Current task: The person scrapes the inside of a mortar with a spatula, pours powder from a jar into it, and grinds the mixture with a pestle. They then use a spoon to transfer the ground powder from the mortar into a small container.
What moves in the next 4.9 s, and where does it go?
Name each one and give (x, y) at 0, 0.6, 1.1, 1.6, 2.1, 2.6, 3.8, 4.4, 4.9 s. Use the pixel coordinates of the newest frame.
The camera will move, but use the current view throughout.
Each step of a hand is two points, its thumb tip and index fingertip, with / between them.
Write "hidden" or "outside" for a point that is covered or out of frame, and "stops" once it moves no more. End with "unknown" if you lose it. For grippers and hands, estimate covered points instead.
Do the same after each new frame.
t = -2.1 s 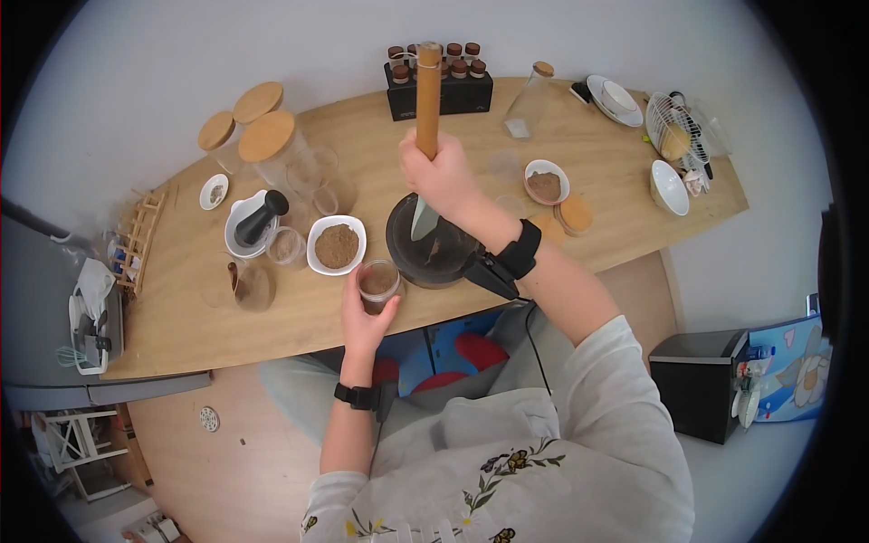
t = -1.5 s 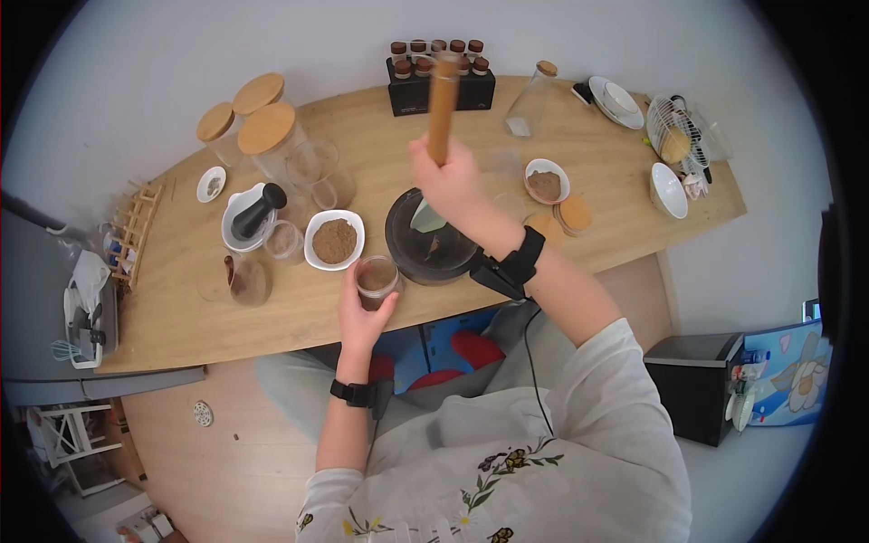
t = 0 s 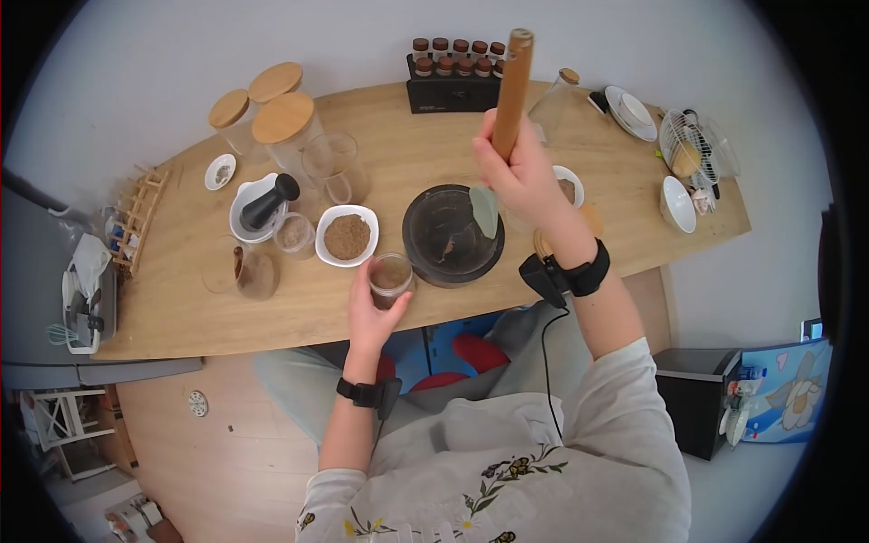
mint green spatula with wooden handle: (501, 149) (493, 154) (518, 131) (472, 160) (464, 164) (508, 144) (489, 160) (510, 152) (536, 174)
right hand: (474, 145)/(479, 141) (470, 135)/(477, 132) (487, 119)/(493, 115) (450, 152)/(461, 135) (435, 160)/(445, 141) (466, 141)/(476, 137) (466, 148)/(477, 142) (498, 129)/(503, 131) (509, 150)/(514, 178)

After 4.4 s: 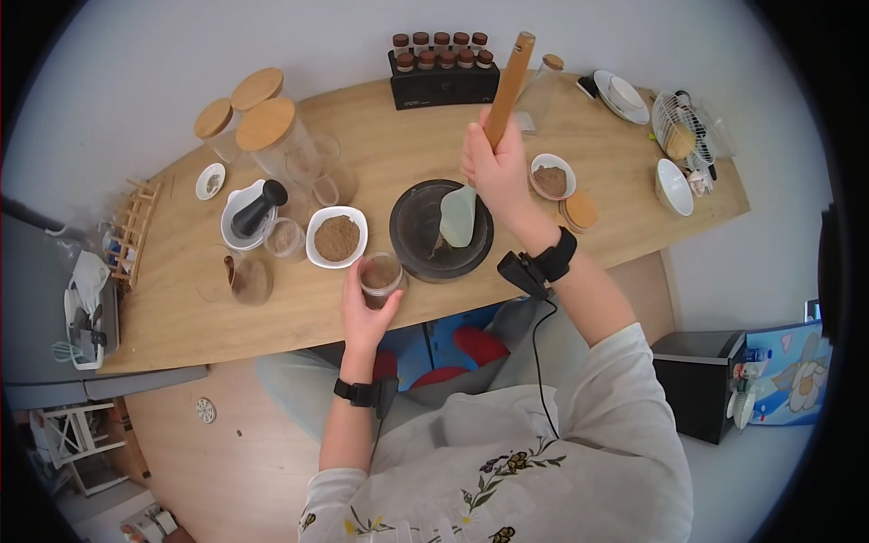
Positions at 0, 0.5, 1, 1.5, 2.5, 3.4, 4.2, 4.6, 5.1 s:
mint green spatula with wooden handle: (489, 144) (515, 165) (496, 162) (486, 124) (488, 122) (463, 139) (486, 147) (500, 158) (513, 186)
right hand: (475, 121)/(480, 123) (486, 142)/(493, 170) (467, 141)/(485, 171) (455, 107)/(475, 138) (461, 100)/(482, 131) (435, 122)/(456, 147) (471, 107)/(485, 139) (500, 114)/(506, 144) (529, 137)/(529, 164)

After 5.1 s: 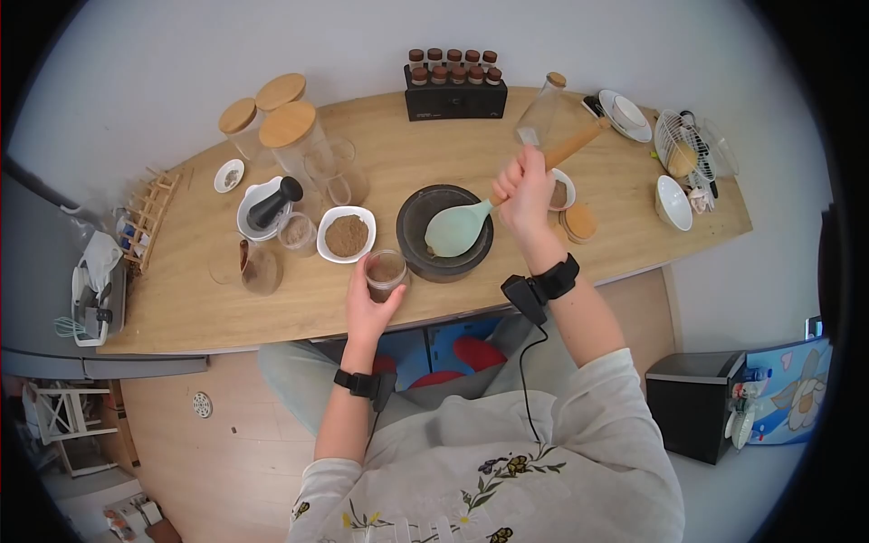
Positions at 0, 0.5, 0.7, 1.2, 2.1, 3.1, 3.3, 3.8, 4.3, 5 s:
mint green spatula with wooden handle: (511, 190) (517, 208) (517, 216) (518, 223) (512, 226) (501, 230) (494, 232) (479, 242) (464, 270) (533, 202)
right hand: (527, 146)/(526, 170) (545, 167)/(539, 191) (551, 180)/(545, 199) (557, 194)/(550, 214) (553, 202)/(547, 216) (546, 206)/(541, 220) (546, 201)/(537, 222) (511, 206)/(505, 240) (463, 258)/(465, 281) (559, 159)/(548, 187)

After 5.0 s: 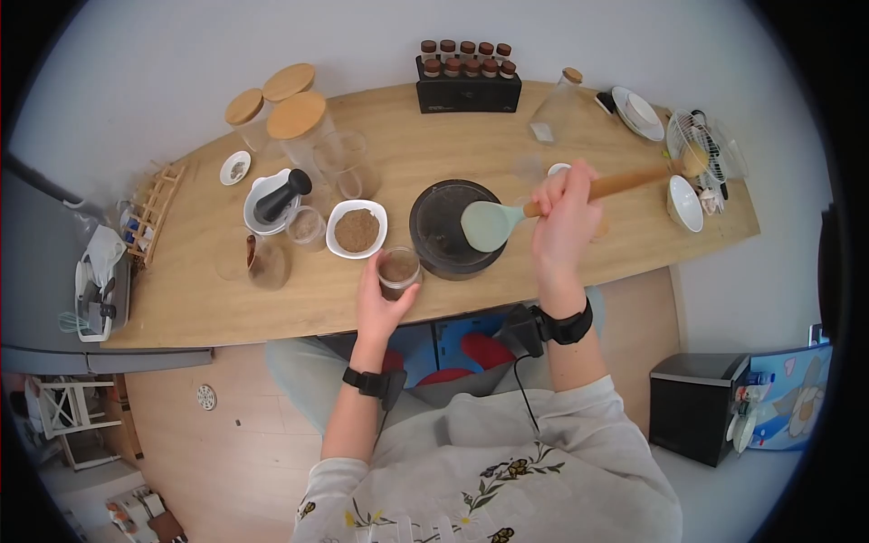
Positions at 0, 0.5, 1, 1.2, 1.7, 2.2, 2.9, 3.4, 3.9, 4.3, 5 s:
mint green spatula with wooden handle: (554, 202) (548, 205) (536, 204) (535, 210) (530, 210) (527, 212) (525, 216) (526, 219) (526, 219) (526, 221) (525, 226)
right hand: (581, 159)/(570, 188) (564, 167)/(557, 183) (565, 170)/(557, 187) (566, 176)/(558, 191) (564, 177)/(557, 189) (562, 180)/(557, 192) (566, 186)/(557, 200) (567, 192)/(559, 201) (568, 194)/(559, 202) (569, 199)/(560, 207) (567, 208)/(561, 221)

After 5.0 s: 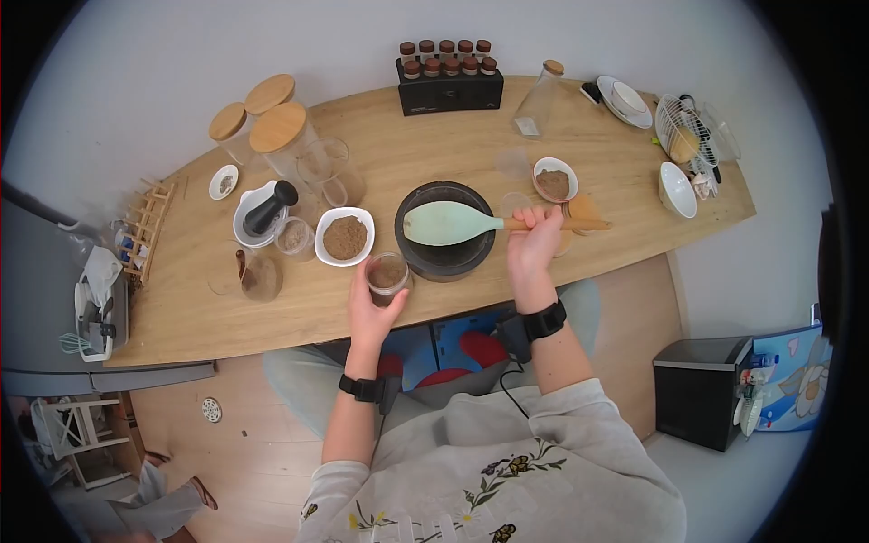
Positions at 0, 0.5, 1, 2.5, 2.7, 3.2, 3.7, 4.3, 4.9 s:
mint green spatula with wooden handle: (512, 224) (510, 226) (508, 233) (490, 296) (506, 265) (496, 268) (497, 265) (501, 262) (537, 218)
right hand: (554, 203)/(548, 216) (556, 209)/(546, 218) (557, 235)/(545, 240) (538, 311)/(532, 303) (550, 294)/(540, 284) (533, 292)/(526, 284) (528, 294)/(523, 289) (536, 286)/(527, 284) (553, 190)/(549, 203)

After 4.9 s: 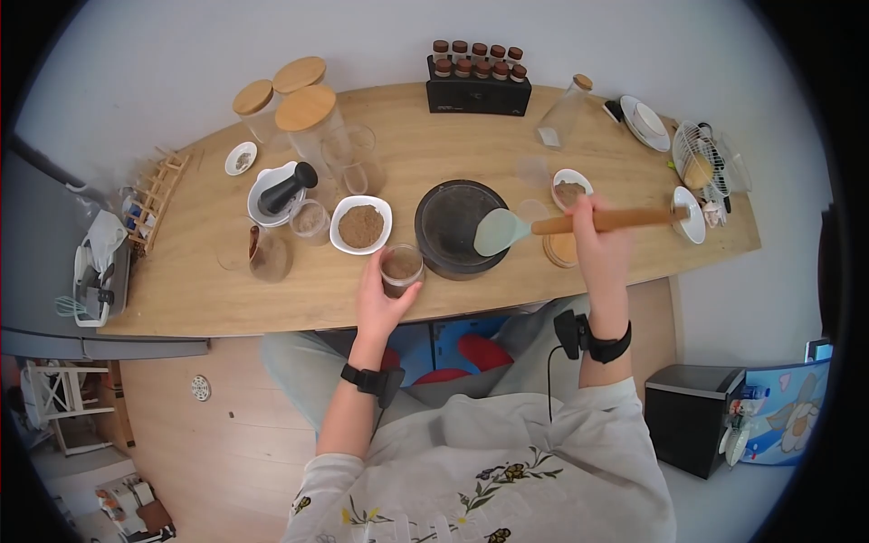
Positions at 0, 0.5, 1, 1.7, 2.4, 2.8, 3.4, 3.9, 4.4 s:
mint green spatula with wooden handle: (559, 225) (539, 232) (525, 240) (556, 229) (534, 248) (528, 245) (553, 228) (538, 242) (530, 245)
right hand: (579, 199)/(573, 212) (582, 213)/(566, 226) (575, 239)/(557, 243) (578, 209)/(582, 222) (575, 244)/(567, 253) (576, 248)/(563, 254) (580, 206)/(575, 222) (576, 233)/(565, 239) (577, 251)/(561, 253)

